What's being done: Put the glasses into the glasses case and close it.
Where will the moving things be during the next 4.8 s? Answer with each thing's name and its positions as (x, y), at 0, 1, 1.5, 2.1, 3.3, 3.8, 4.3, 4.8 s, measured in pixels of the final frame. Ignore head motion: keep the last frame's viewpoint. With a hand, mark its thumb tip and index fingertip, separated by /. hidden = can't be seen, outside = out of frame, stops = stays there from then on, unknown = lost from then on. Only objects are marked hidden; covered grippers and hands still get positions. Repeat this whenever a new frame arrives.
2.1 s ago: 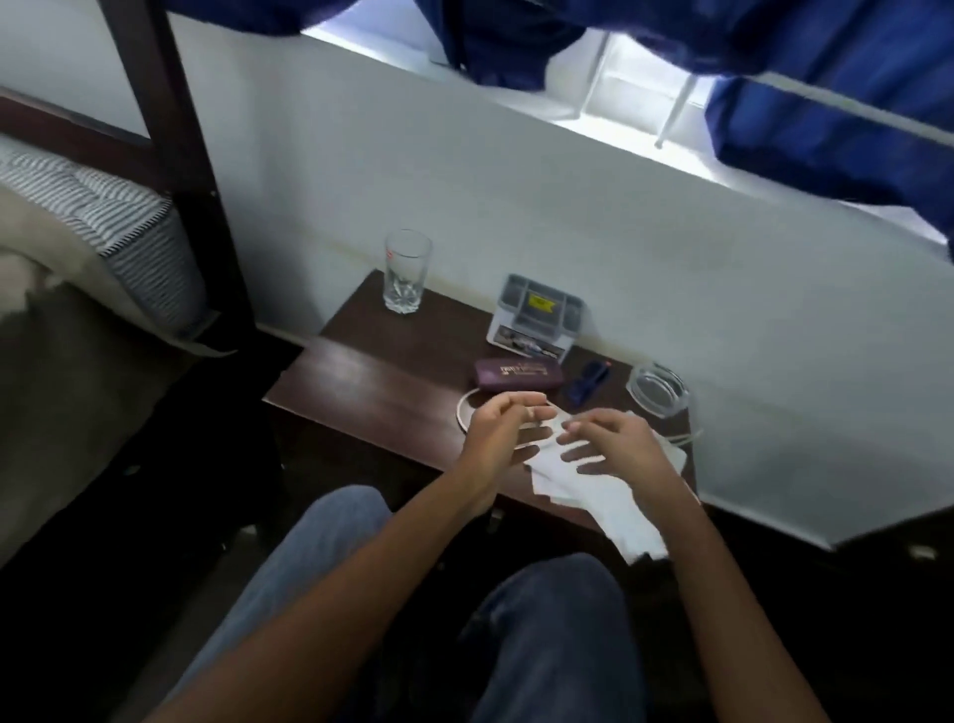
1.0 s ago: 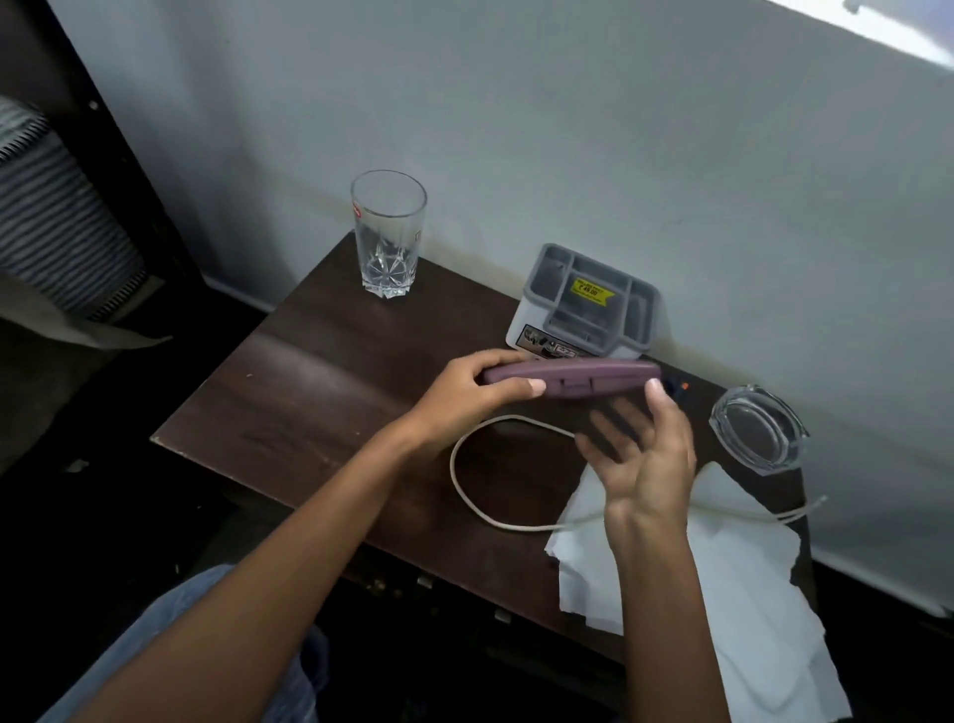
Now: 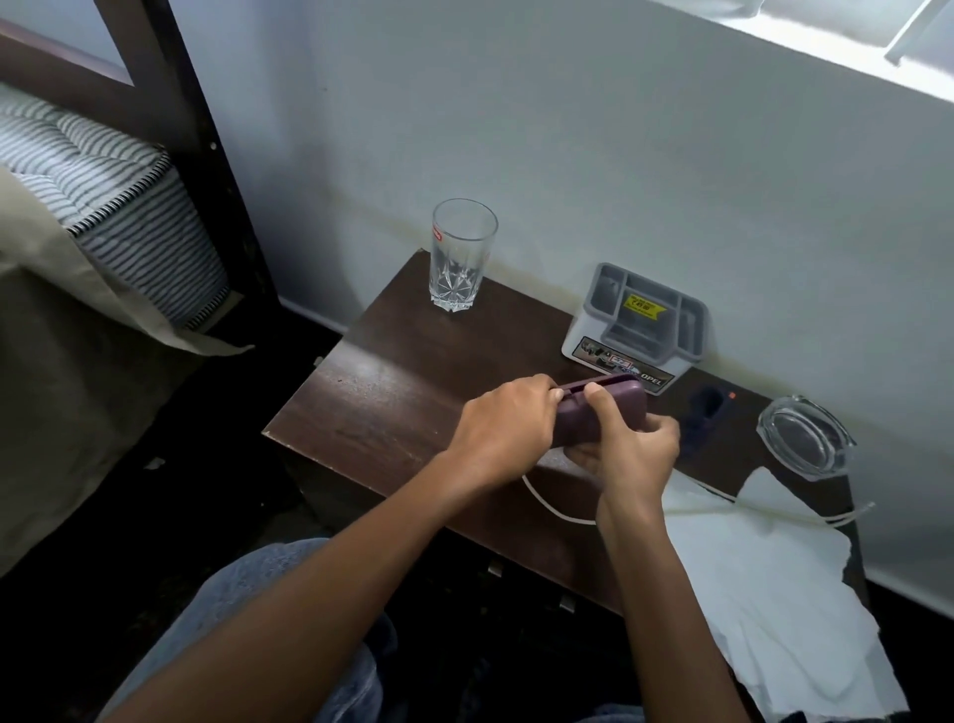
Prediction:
maroon glasses case: (578, 411) (570, 378) (545, 401) (532, 415) stops
blue sunglasses: (701, 420) (701, 420) (701, 420) (701, 420) (774, 378) (602, 309) (553, 383) (527, 425)
left hand: (557, 383)/(556, 388) (496, 325)/(505, 352) (472, 342)/(464, 352) (461, 376)/(468, 374) (516, 342)/(536, 328) (574, 347)/(583, 339) (515, 373)/(522, 372) (499, 406)/(505, 394)
right hand: (590, 382)/(630, 404) (587, 426)/(599, 379) (553, 462)/(583, 415) (544, 468)/(553, 447) (751, 395)/(777, 387) (595, 366)/(603, 350) (608, 378)/(633, 340) (583, 418)/(575, 411)

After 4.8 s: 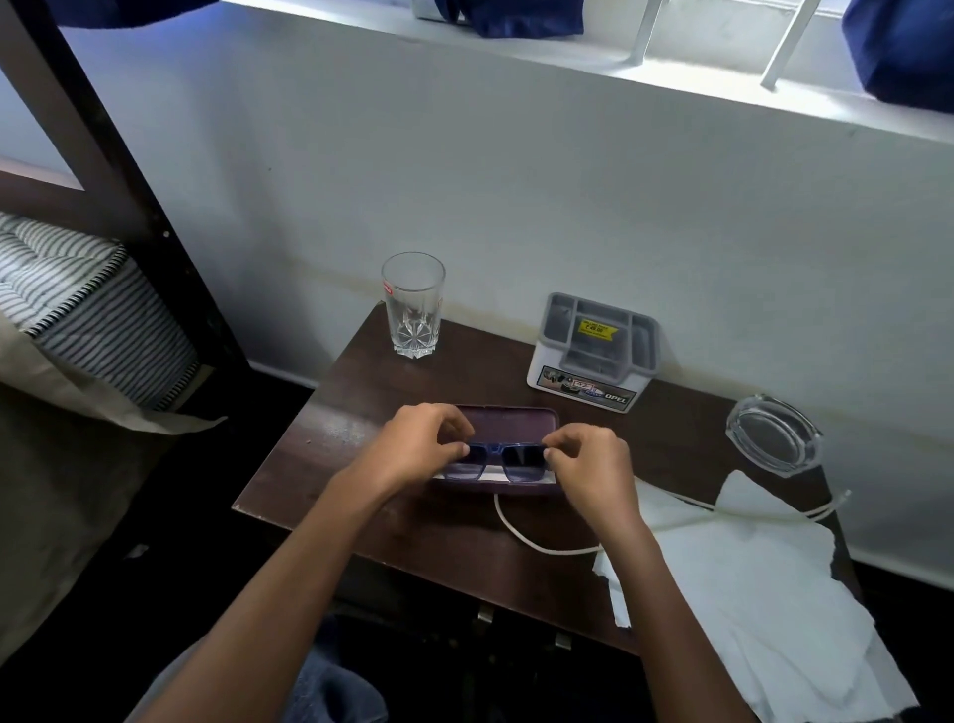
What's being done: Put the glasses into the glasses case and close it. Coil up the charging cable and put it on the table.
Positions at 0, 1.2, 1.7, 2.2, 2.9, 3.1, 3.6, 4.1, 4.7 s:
maroon glasses case: (498, 449) (498, 449) (502, 425) (511, 422) (538, 402) (569, 403) (581, 422) stops
blue sunglasses: (498, 461) (491, 471) (500, 441) hidden hidden hidden hidden hidden hidden
white charging cable: (587, 550) (587, 550) (587, 550) (587, 550) (587, 550) (587, 550) (587, 550) (587, 550) (670, 540)
left hand: (466, 446)/(472, 433) (421, 427)/(411, 427) (426, 371)/(444, 393) (446, 406)/(455, 398) (474, 401)/(465, 383) (501, 403)/(498, 379) (510, 424)/(515, 388) (504, 438)/(501, 420) (555, 431)/(557, 441)
right hand: (551, 446)/(542, 440) (575, 457)/(566, 439) (578, 450)/(573, 419) (590, 400)/(576, 412) (601, 414)/(613, 405) (623, 422)/(631, 410) (631, 454)/(635, 423) (644, 448)/(650, 419) (746, 568)/(742, 559)

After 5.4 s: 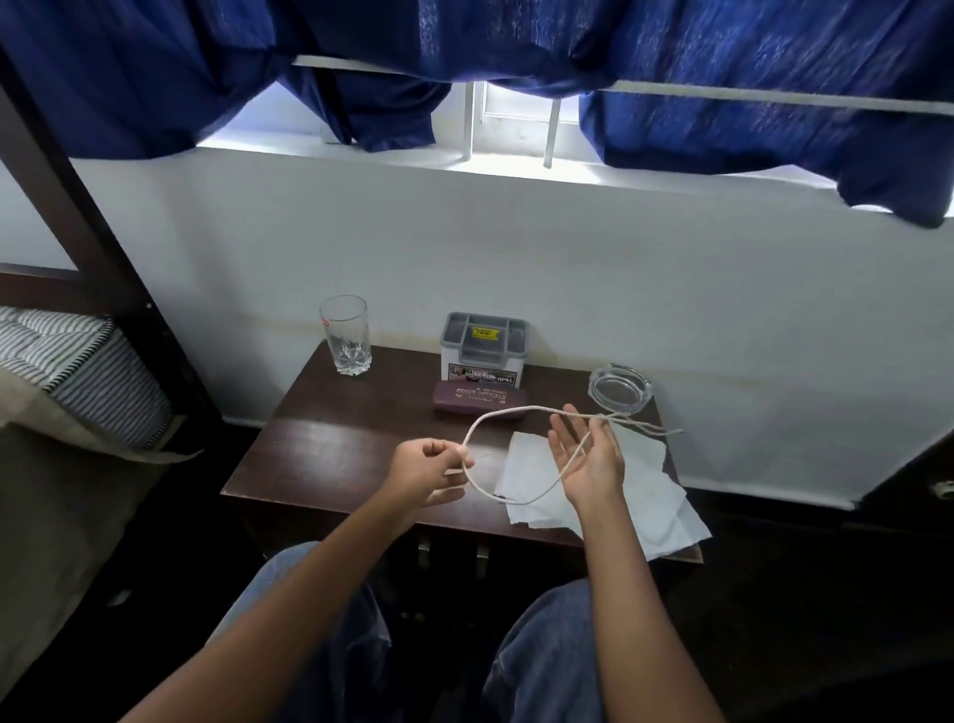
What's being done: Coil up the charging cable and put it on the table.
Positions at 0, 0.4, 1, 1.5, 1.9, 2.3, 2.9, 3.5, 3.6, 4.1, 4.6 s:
white charging cable: (537, 455) (572, 435) (615, 346) (553, 425) (557, 462) (573, 467) (451, 514) (479, 587) (493, 578) (534, 541) (525, 548)
left hand: (463, 449)/(466, 454) (488, 475)/(505, 473) (367, 416)/(372, 398) (386, 517)/(387, 517) (351, 516)/(369, 525) (360, 553)/(384, 551) (294, 498)/(334, 469) (372, 515)/(354, 518) (400, 531)/(383, 534) (448, 580)/(433, 585) (447, 590)/(468, 649)
right hand: (591, 420)/(586, 410) (636, 376)/(639, 375) (606, 281)/(575, 271) (540, 424)/(492, 408) (556, 458)/(546, 429) (612, 456)/(598, 454) (530, 576)/(527, 577) (456, 620)/(449, 618) (459, 610)/(457, 606) (495, 575)/(545, 560) (507, 556)/(555, 557)

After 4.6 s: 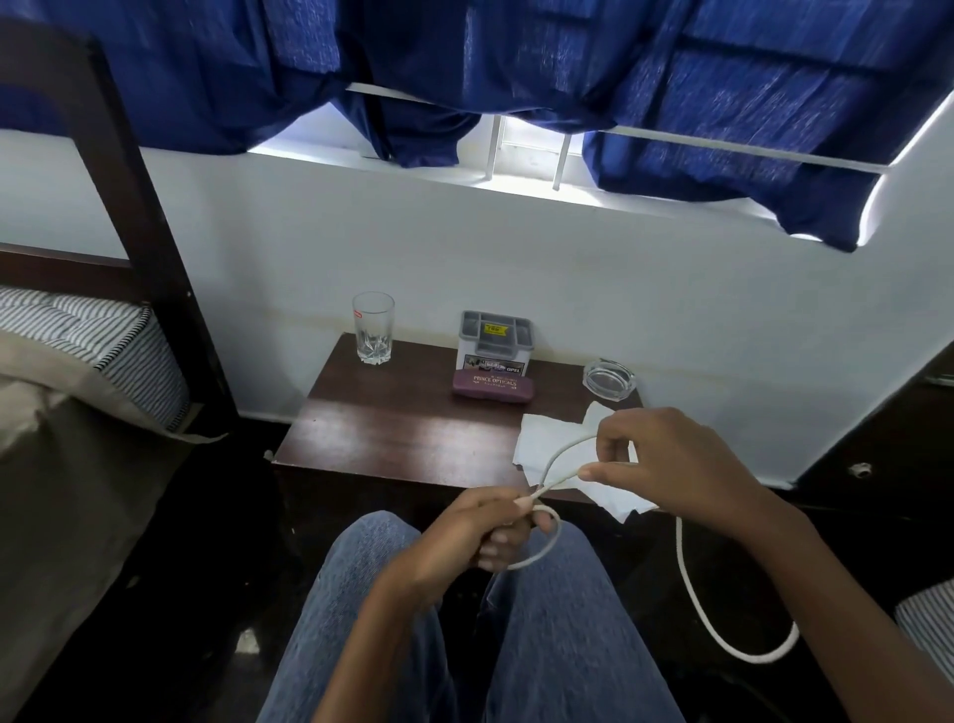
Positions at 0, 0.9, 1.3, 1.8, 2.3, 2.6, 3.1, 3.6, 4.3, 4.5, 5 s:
white charging cable: (563, 484) (511, 455) (491, 501) (515, 522) (571, 540) (567, 517) (537, 484) (493, 458) (473, 501) (498, 509) (523, 509)
left hand: (531, 495)/(554, 529) (410, 426)/(416, 427) (402, 424)/(415, 428) (504, 457)/(525, 457) (565, 534)/(569, 569) (535, 511)/(526, 548) (485, 461)/(478, 488) (416, 430)/(412, 445) (431, 431)/(462, 436) (494, 455)/(505, 471) (506, 462)/(510, 474)
right hand: (575, 467)/(610, 466) (567, 487)/(573, 479) (545, 530)/(525, 528) (517, 523)/(504, 526) (581, 536)/(583, 524) (595, 511)/(588, 519) (581, 460)/(581, 440) (554, 481)/(559, 471) (498, 528)/(514, 540) (498, 514)/(512, 524) (558, 559)/(552, 520)

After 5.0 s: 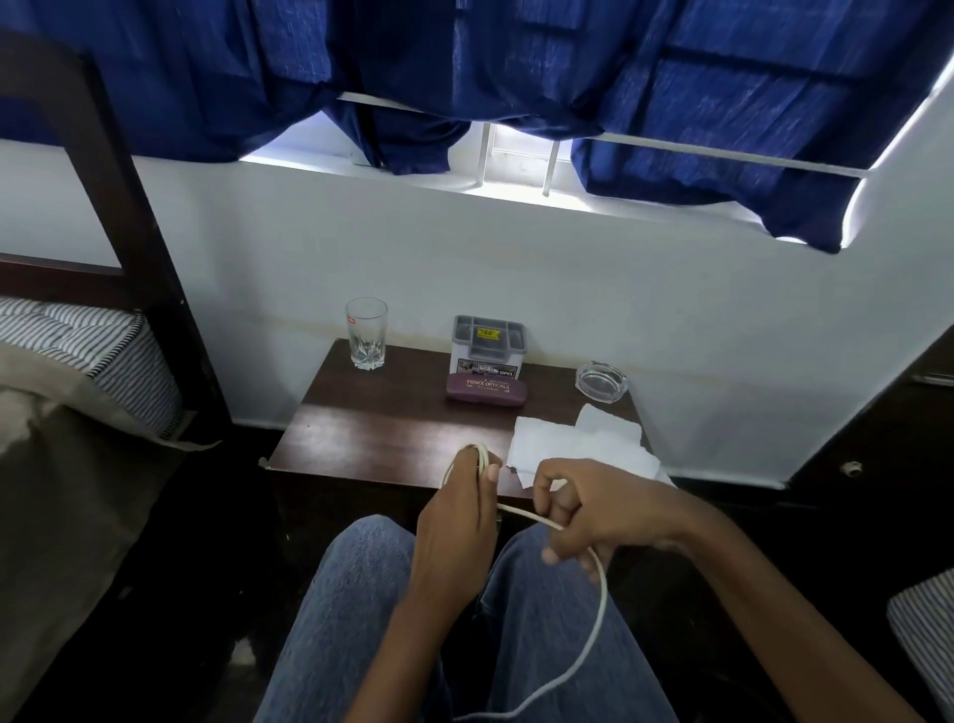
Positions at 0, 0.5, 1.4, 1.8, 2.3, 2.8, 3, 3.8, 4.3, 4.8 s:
white charging cable: (514, 508) (538, 482) (474, 466) (455, 465) (497, 490) (526, 515) (515, 507) (522, 501) (506, 494) (539, 497)
left hand: (497, 463)/(501, 475) (529, 488)/(544, 521) (424, 431)/(428, 442) (409, 429)/(426, 438) (482, 448)/(505, 474) (521, 465)/(526, 525) (490, 441)/(496, 500) (495, 475)/(519, 484) (471, 464)/(496, 470) (511, 471)/(534, 499)
right hand: (549, 557)/(543, 520) (549, 453)/(555, 457) (525, 494)/(532, 496) (538, 469)/(535, 468) (517, 524)/(507, 525) (532, 473)/(540, 471) (532, 457)/(518, 457) (533, 473)/(504, 471) (594, 473)/(587, 473) (564, 461)/(567, 448)

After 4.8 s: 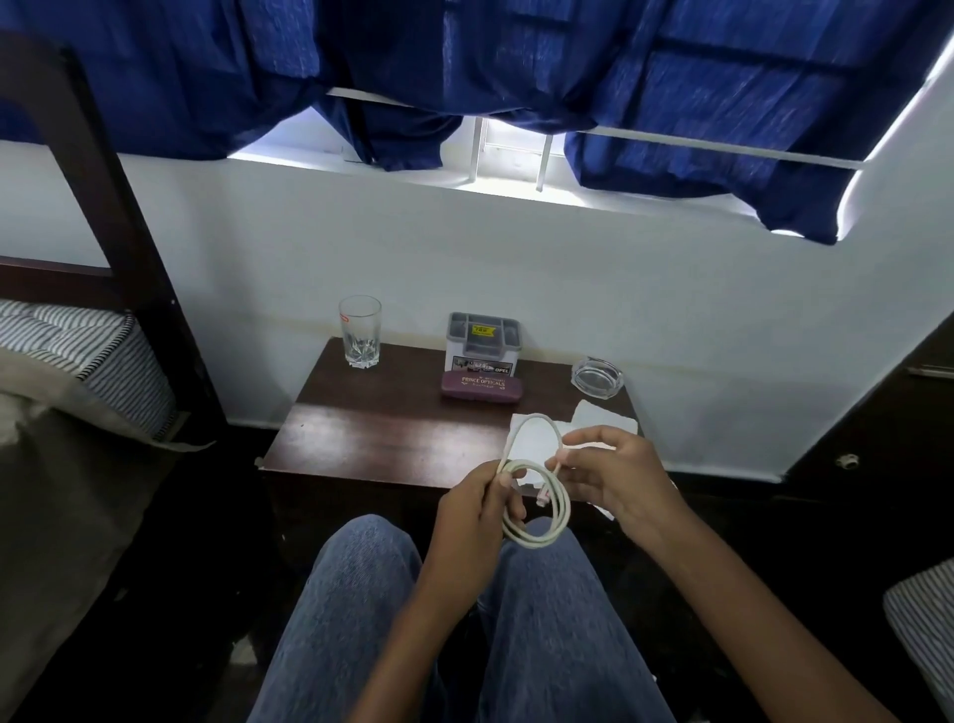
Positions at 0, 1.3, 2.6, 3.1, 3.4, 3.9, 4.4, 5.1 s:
white charging cable: (532, 495) (452, 464) (465, 471) (488, 493) (509, 470) (496, 478) (511, 450) (542, 473)
left hand: (504, 469)/(527, 497) (428, 454)/(443, 489) (485, 482)/(507, 469) (503, 475)/(546, 501) (462, 447)/(504, 457) (491, 472)/(496, 460) (484, 451)/(512, 458) (503, 480)/(511, 469)
right hand: (557, 458)/(561, 445) (454, 547)/(441, 547) (485, 496)/(475, 488) (491, 501)/(486, 487) (508, 473)/(505, 465) (512, 475)/(518, 451) (535, 441)/(540, 423) (550, 457)/(546, 442)

